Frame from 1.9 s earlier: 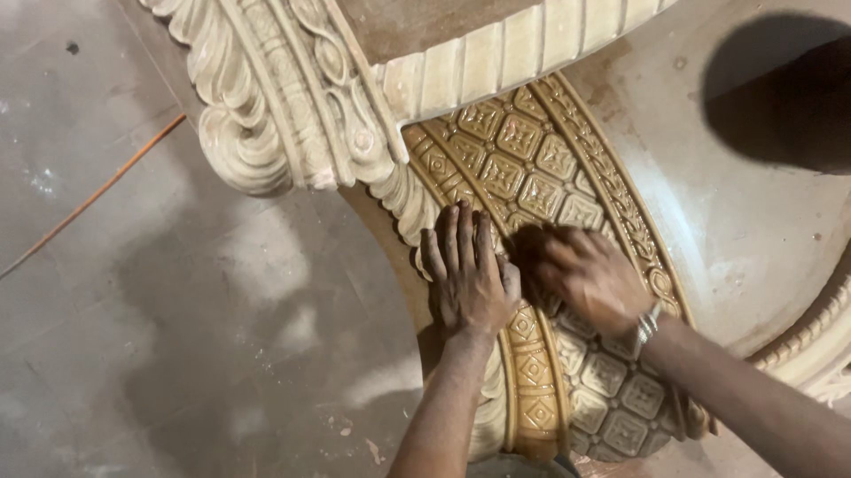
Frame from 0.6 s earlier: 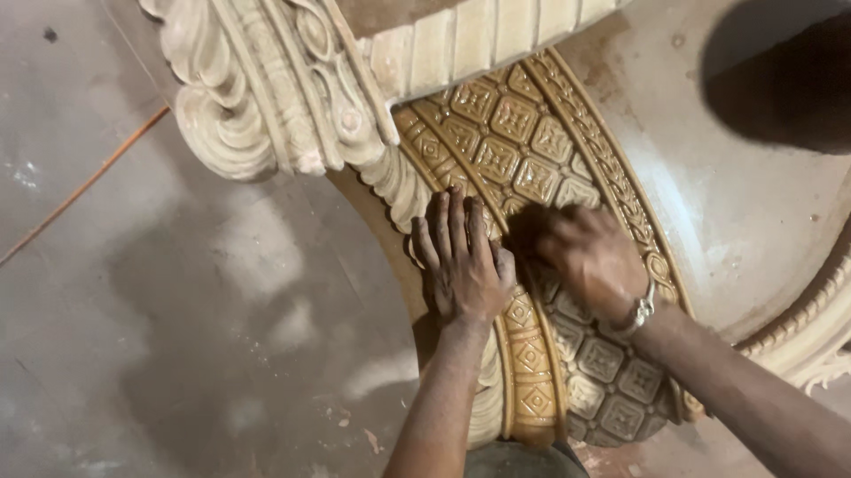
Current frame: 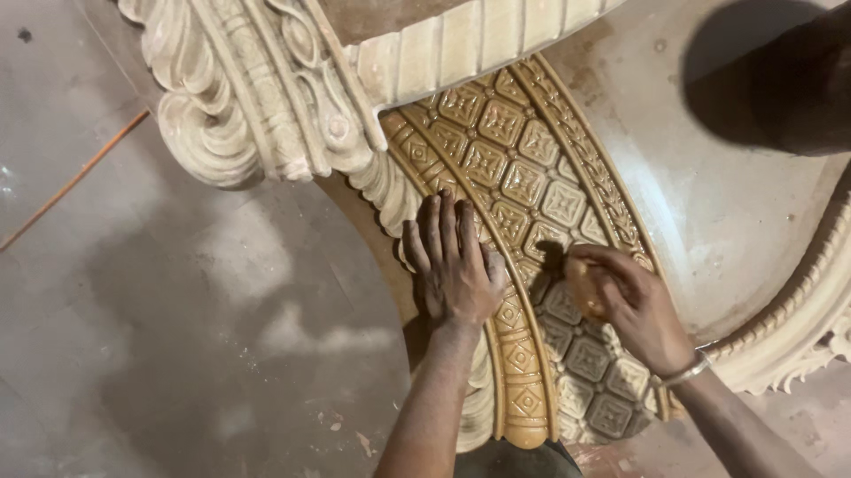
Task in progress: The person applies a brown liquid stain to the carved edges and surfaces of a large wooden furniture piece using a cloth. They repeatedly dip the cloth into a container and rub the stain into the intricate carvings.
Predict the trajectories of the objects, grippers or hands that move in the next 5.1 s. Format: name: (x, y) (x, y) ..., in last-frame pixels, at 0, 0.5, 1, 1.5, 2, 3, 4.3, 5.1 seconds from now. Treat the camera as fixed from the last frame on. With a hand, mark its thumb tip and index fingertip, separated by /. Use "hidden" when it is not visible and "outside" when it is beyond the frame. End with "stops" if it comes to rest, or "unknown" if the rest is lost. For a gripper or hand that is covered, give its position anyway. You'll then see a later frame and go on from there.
small orange-brown stained cloth: (585, 285) (562, 281) (547, 243) (534, 209) hidden hidden (565, 153) (537, 196)
left hand: (485, 249)/(462, 201) (490, 254)/(473, 207) (510, 265)/(496, 215) (512, 264)/(496, 214) (515, 269)/(499, 220) (511, 270)/(499, 214) (514, 265)/(498, 215) (503, 261)/(492, 210)
right hand: (583, 280)/(569, 259) (575, 258)/(576, 263) (587, 244)/(579, 223) (580, 240)/(563, 200) (577, 225)/(558, 196) (559, 183)/(549, 144) (588, 203)/(570, 166) (547, 232)/(533, 201)

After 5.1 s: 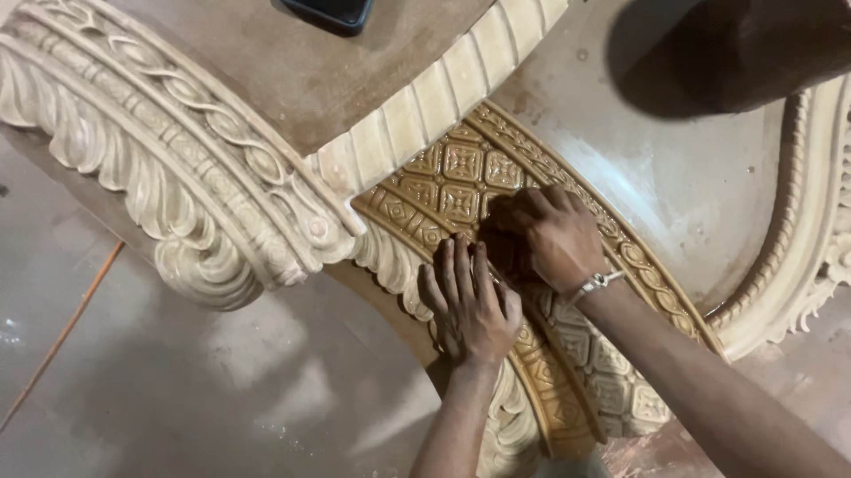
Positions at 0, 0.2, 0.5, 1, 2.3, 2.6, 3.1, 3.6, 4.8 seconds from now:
small orange-brown stained cloth: (513, 215) (507, 221) (497, 229) (479, 245) (471, 234) (525, 222) (406, 201) (390, 194) hidden
left hand: (500, 286)/(475, 243) (500, 285)/(475, 243) (485, 282)/(459, 244) (481, 283)/(456, 247) (464, 286)/(433, 249) (467, 287)/(434, 251) (461, 292)/(426, 258) (457, 290)/(427, 251) (473, 289)/(463, 265)
right hand: (532, 246)/(510, 221) (545, 224)/(528, 206) (503, 236)/(489, 189) (516, 239)/(477, 214) (525, 237)/(506, 201) (530, 245)/(519, 205) (452, 207)/(434, 178) (431, 178)/(414, 164) (472, 121)/(472, 120)

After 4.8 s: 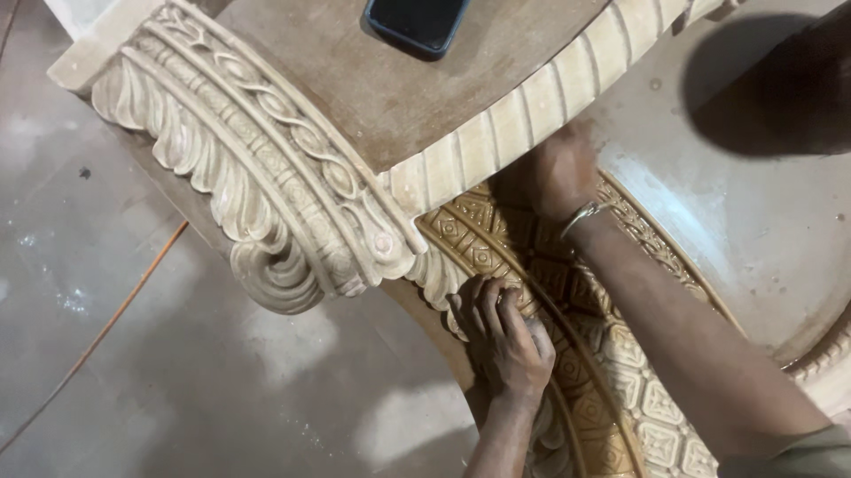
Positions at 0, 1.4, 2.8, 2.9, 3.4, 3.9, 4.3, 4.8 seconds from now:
small orange-brown stained cloth: hidden (813, 242) outside outside (677, 340) (613, 305) (623, 294) (617, 268)
left hand: (523, 315)/(514, 290) (536, 306)/(513, 270) (522, 301)/(496, 261) (521, 302)/(497, 263) (540, 309)/(521, 263) (553, 315)/(536, 270) (550, 320)/(535, 274) (562, 326)/(551, 269)
right hand: (535, 145)/(534, 144) (844, 219)/(792, 196) outside outside (684, 336)/(667, 309) (626, 315)/(610, 293) (637, 292)/(625, 278) (627, 304)/(628, 280)

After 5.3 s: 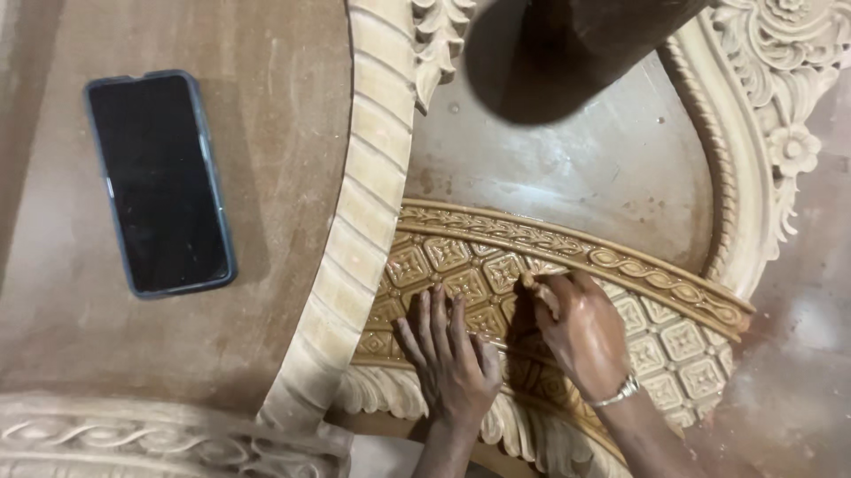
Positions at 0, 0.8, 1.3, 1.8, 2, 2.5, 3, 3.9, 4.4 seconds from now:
small orange-brown stained cloth: (540, 289) (533, 272) (555, 273) (556, 275) (569, 281) (571, 282) (573, 283) (581, 255) (585, 239)
left hand: (478, 336)/(455, 296) (478, 338)/(457, 299) (474, 339)/(452, 301) (519, 366)/(509, 327) stops
right hand: (543, 297)/(541, 272) (551, 295)/(528, 264) (575, 297)/(558, 275) (569, 296)/(556, 271) (573, 297)/(570, 281) (574, 298)/(566, 274) (591, 303)/(582, 275) (552, 308)/(556, 296) (580, 277)/(570, 259)

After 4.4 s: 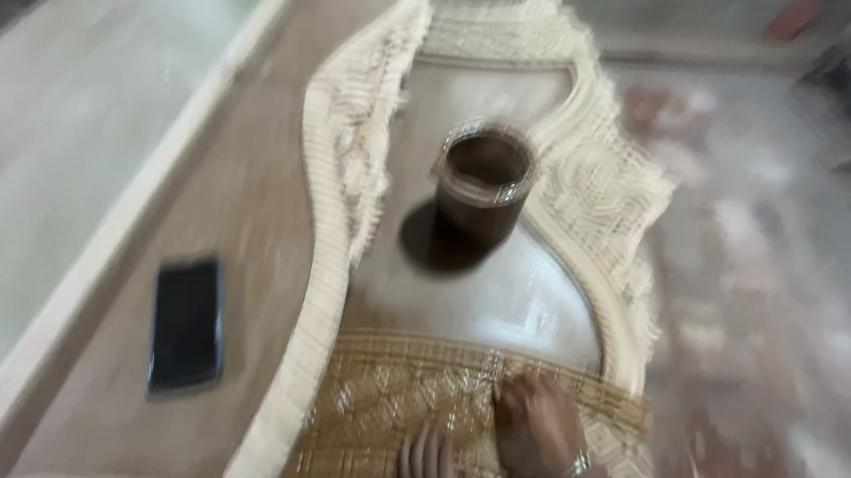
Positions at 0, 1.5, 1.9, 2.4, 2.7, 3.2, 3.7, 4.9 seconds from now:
small orange-brown stained cloth: (511, 372) (471, 467) (488, 473) outside outside (550, 461) outside outside
right hand: (513, 407)/(503, 391) (499, 470)/(483, 456) (499, 466)/(481, 447) (512, 467)/(497, 459) (530, 469)/(514, 453) (541, 461)/(519, 450) outside/(533, 471) outside

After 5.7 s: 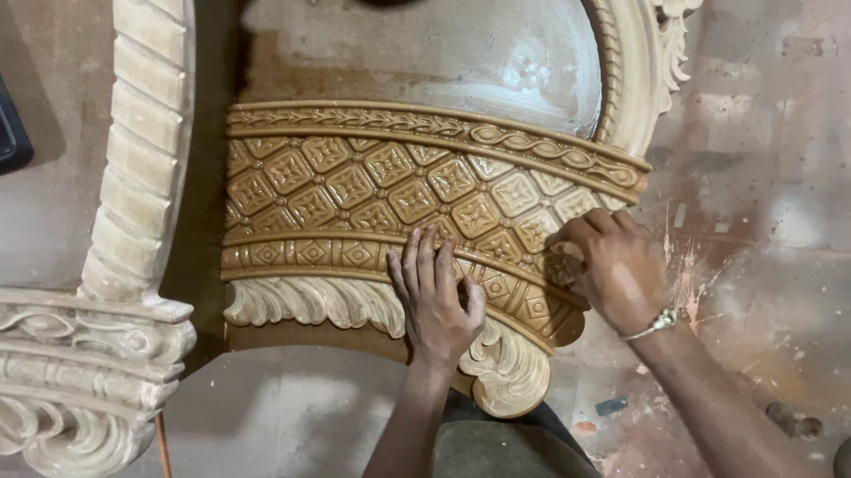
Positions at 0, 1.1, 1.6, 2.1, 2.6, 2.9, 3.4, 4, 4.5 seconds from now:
small orange-brown stained cloth: (565, 262) (569, 290) (573, 290) (605, 305) (612, 296) (646, 294) (613, 274) (583, 269) (573, 243)
left hand: (467, 280)/(447, 238) (513, 298)/(500, 251) (517, 301)/(500, 252) (515, 301)/(500, 253) (514, 301)/(500, 256) (518, 304)/(506, 256) stops
right hand: (554, 258)/(553, 243) (580, 295)/(561, 278) (586, 290)/(570, 281) (605, 312)/(593, 297) (597, 290)/(602, 284) (623, 281)/(631, 275) (619, 278)/(603, 272) (578, 263)/(579, 243) (575, 251)/(571, 236)

